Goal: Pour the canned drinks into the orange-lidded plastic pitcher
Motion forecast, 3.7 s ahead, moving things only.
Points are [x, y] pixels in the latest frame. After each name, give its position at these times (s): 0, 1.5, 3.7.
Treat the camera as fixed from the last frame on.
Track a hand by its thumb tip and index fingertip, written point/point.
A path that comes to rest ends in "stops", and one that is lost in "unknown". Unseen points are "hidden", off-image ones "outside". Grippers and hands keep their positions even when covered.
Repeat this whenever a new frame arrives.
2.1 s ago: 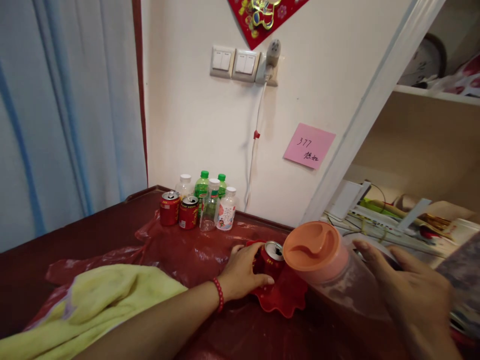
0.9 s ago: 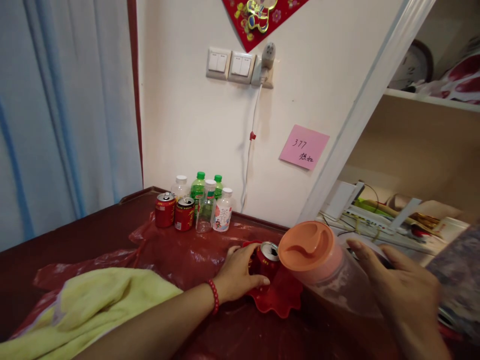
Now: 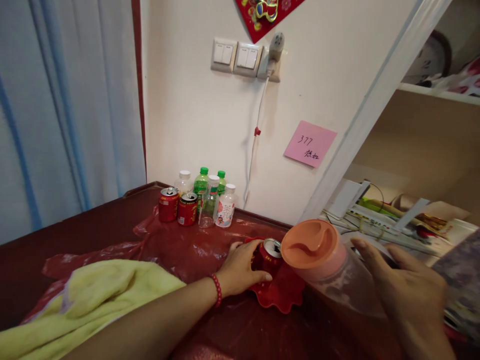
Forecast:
right hand: [356, 237]/[375, 266] [357, 237]/[367, 255] [358, 238]/[372, 262]

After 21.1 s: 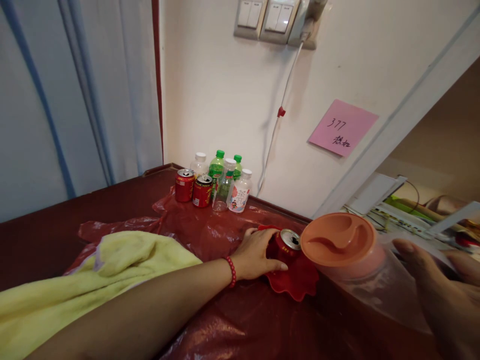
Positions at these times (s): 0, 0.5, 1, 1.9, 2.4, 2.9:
orange-lidded plastic pitcher: hidden hidden [359, 269] [349, 248] [349, 249] hidden
left hand: [289, 273]/[282, 234] [288, 272]/[282, 233] [284, 267]/[281, 231] [281, 253]/[276, 223] [281, 254]/[275, 224] [285, 251]/[278, 219]

